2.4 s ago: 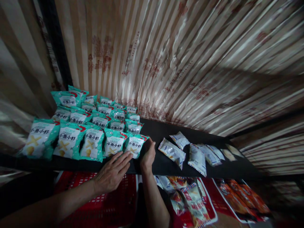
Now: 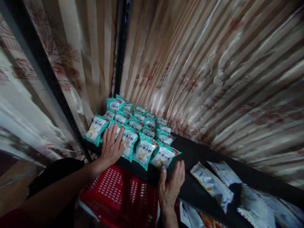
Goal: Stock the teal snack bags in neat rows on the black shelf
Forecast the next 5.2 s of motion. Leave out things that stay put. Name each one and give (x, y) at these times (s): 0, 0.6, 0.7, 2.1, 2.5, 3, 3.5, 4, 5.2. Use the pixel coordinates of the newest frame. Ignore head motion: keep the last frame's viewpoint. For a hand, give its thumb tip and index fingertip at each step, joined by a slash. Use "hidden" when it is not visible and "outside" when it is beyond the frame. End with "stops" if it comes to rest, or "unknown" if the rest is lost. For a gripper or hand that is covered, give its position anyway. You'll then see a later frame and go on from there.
left hand: (123, 142)/(125, 129) (114, 128)/(113, 114) (109, 122)/(107, 109) (110, 110)/(108, 110) (108, 109)/(108, 109) (107, 109)/(106, 108) (107, 109)/(106, 108) (108, 108)/(107, 107) (114, 108)/(114, 107)
right hand: (163, 170)/(179, 162) (144, 135)/(146, 122) (133, 118)/(136, 109) (119, 101)/(119, 102) (120, 102)/(120, 103) (119, 102)/(120, 102) (120, 103)/(120, 105) (115, 101)/(115, 102) (124, 100)/(124, 103)

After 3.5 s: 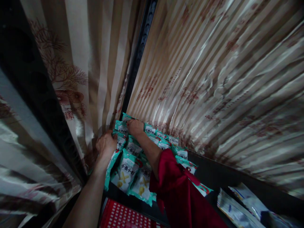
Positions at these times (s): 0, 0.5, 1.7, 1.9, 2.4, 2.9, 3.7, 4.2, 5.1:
left hand: (115, 135)/(113, 133) (117, 135)/(115, 132) (125, 134)/(123, 131) (124, 134)/(123, 131) (123, 132)/(122, 127) (130, 127)/(131, 121) (134, 126)/(135, 121) (140, 126)/(140, 122) (140, 128)/(141, 123)
right hand: (128, 125)/(128, 126) (124, 124)/(122, 125) (132, 120)/(131, 122) (131, 121)/(131, 122) (133, 120)/(130, 118) (132, 127)/(129, 123) (140, 126)/(140, 122) (145, 130)/(143, 127) (144, 127)/(143, 126)

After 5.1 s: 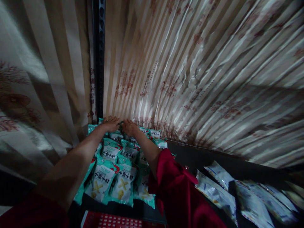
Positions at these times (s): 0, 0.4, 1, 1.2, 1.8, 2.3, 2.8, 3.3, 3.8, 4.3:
left hand: (120, 126)/(121, 121) (121, 127)/(121, 122) (126, 129)/(127, 124) (126, 132)/(126, 127) (138, 168)/(139, 152) (140, 190)/(139, 168) (140, 185)/(138, 163) (140, 187)/(138, 165) (139, 192)/(138, 166) (119, 164)/(116, 149)
right hand: (122, 124)/(123, 123) (124, 124)/(125, 122) (131, 128)/(130, 125) (131, 132)/(130, 127) (133, 137)/(131, 132) (131, 140)/(129, 135) (130, 142)/(128, 136) (128, 142)/(126, 137) (146, 144)/(143, 132) (158, 227)/(156, 200)

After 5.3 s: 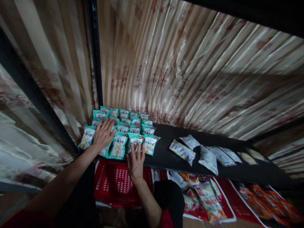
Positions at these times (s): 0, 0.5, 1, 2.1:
left hand: (115, 130)/(114, 122) (116, 134)/(116, 123) (118, 160)/(121, 149) (118, 153)/(116, 142)

